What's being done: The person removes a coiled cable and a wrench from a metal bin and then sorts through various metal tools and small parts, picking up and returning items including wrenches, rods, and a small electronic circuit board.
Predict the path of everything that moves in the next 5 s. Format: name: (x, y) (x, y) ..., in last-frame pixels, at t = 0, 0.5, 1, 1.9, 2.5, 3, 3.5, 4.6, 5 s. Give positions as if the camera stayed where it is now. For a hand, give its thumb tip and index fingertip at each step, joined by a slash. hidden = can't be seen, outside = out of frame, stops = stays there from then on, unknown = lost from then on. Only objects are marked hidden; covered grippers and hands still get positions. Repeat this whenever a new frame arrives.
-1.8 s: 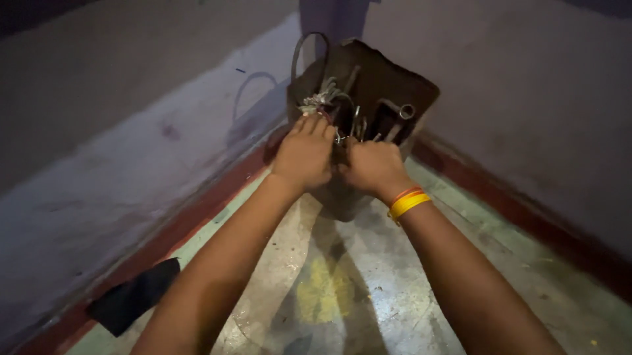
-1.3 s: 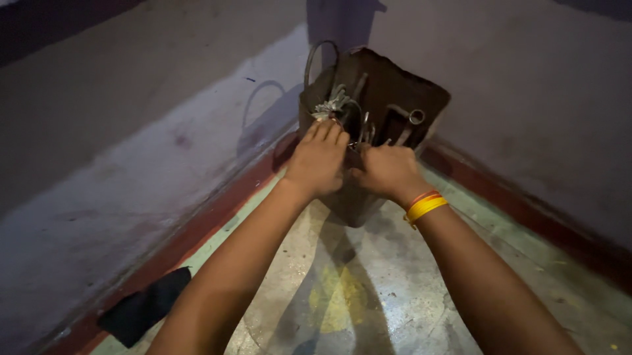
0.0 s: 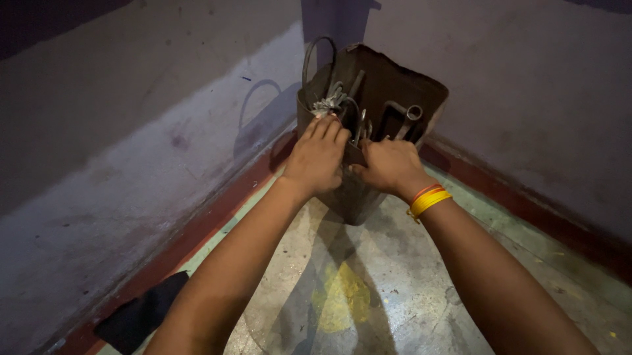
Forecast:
left hand: (334, 169)/(342, 131) (336, 166)/(344, 128) (328, 167)/(348, 113) (297, 157)/(315, 114) (321, 147)/(323, 118) (333, 110)/(325, 108) (314, 126)/(300, 124) (318, 125)/(314, 122) (325, 124)/(320, 102)
right hand: (354, 172)/(370, 156) (354, 169)/(369, 152) (355, 171)/(371, 155) (344, 166)/(374, 164) (344, 175)/(374, 168) (340, 173)/(366, 160) (321, 153)/(334, 146) (318, 154)/(318, 147) (340, 150)/(346, 146)

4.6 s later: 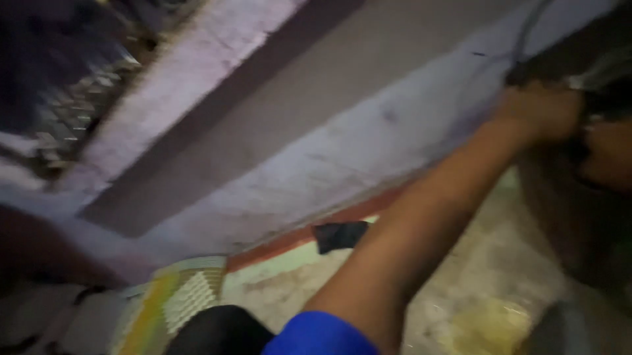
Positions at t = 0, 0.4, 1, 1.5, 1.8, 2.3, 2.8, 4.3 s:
coiled grey cable: (597, 79) (597, 79) (597, 79) outside outside outside outside (428, 253)
left hand: (576, 114)/(571, 110) (589, 114)/(596, 81) (597, 73)/(620, 25) (631, 112)/(616, 94) (631, 102)/(615, 92) outside outside (525, 96)/(530, 81)
right hand: (561, 157)/(565, 147) (602, 155)/(618, 152) outside outside outside outside outside (536, 140)/(524, 142)

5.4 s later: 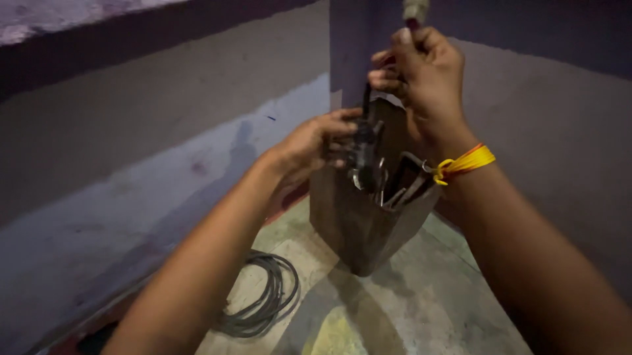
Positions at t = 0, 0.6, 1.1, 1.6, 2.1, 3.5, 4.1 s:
black electrical part with red wire: (365, 148) (205, 283) (267, 277) stops
left hand: (353, 132)/(363, 117) (217, 253)/(225, 250) (335, 168)/(331, 141) (335, 154)/(322, 128) (322, 165)/(314, 127) (359, 184)/(354, 179) (361, 193)/(358, 193)
right hand: (403, 31)/(398, 42) (267, 202)/(269, 192) (380, 130)/(390, 121) (423, 143)/(438, 143) (425, 134)/(433, 139) (412, 139)/(411, 139) (413, 145)/(414, 143)

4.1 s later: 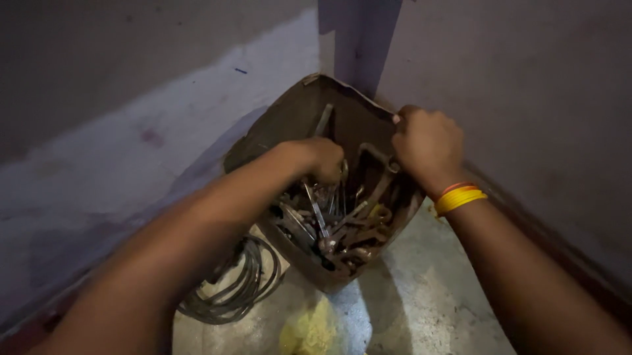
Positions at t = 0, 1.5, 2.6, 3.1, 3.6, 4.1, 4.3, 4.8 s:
rusty metal bin: (328, 182) (334, 192) (317, 219) (317, 219) (305, 225) (326, 217) (327, 219) (324, 229)
silver open-end wrench: hidden (368, 142) (170, 232) (198, 303) stops
left hand: (329, 181)/(328, 178) (353, 133)/(342, 138) (142, 161)/(151, 171) (203, 179)/(204, 180) (276, 162)/(278, 133) (278, 171)/(281, 145) (281, 171)/(283, 147) (287, 177)/(299, 148)
right hand: (399, 125)/(401, 120) (401, 125)/(402, 119) (203, 272)/(189, 260) (178, 237)/(179, 228) (339, 170)/(345, 158) (368, 206)/(370, 191) (347, 205)/(355, 187) (332, 195)/(335, 189)

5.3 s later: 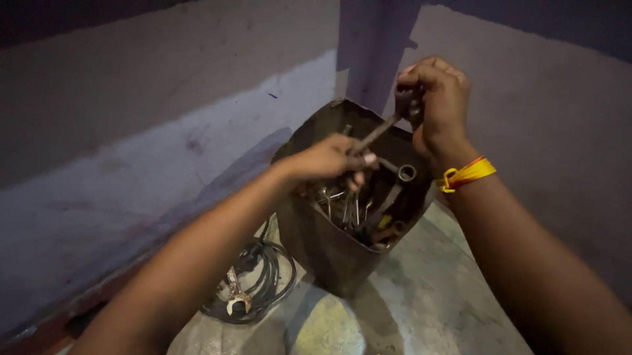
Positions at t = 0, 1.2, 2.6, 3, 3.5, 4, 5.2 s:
rusty metal bin: (354, 195) (354, 195) (359, 195) (364, 191) stops
long ring spanner: (375, 134) (228, 242) (268, 268) stops
left hand: (376, 162)/(372, 168) (234, 218)/(238, 222) (322, 150)/(325, 126) (317, 173)/(328, 136) (317, 172)/(328, 137) (322, 170)/(328, 138) (324, 172)/(327, 140)
right hand: (411, 78)/(415, 79) (276, 228)/(261, 196) (389, 107)/(386, 111) (377, 135)/(380, 133) (401, 166)/(408, 167) (409, 168)/(415, 171) (391, 202)/(397, 202)

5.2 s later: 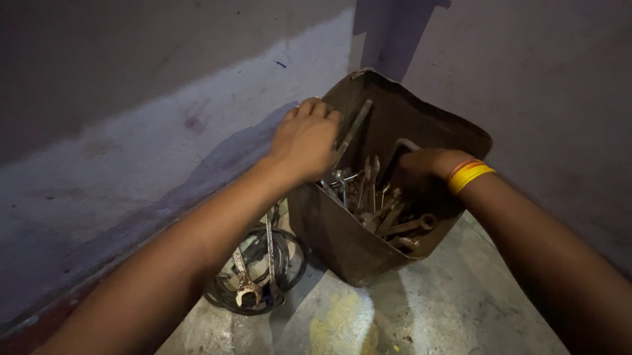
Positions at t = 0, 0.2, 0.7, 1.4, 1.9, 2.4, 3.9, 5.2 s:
rusty metal bin: (380, 177) (383, 179) (378, 178) (356, 183) (356, 183) (356, 183) (373, 177) (374, 167)
metal rod with disc head: hidden hidden (378, 146) (258, 111) (198, 179) (213, 185) hidden hidden
long flat metal bar: (354, 131) (354, 131) (354, 131) (354, 131) (354, 131) (354, 131) (340, 142) (346, 149)
left hand: (331, 155)/(334, 116) (334, 153)/(335, 117) (327, 146)/(338, 111) (252, 140)/(251, 132) (189, 228)/(181, 208) (187, 216)/(193, 206) (297, 119)/(310, 90) (303, 120)/(317, 89)
right hand: (404, 185)/(411, 185) (401, 188)/(408, 190) (401, 123)/(405, 138) (258, 67)/(277, 98) (219, 182)/(219, 176) (236, 194)/(233, 192) (361, 119)/(366, 122) (359, 125)/(364, 129)

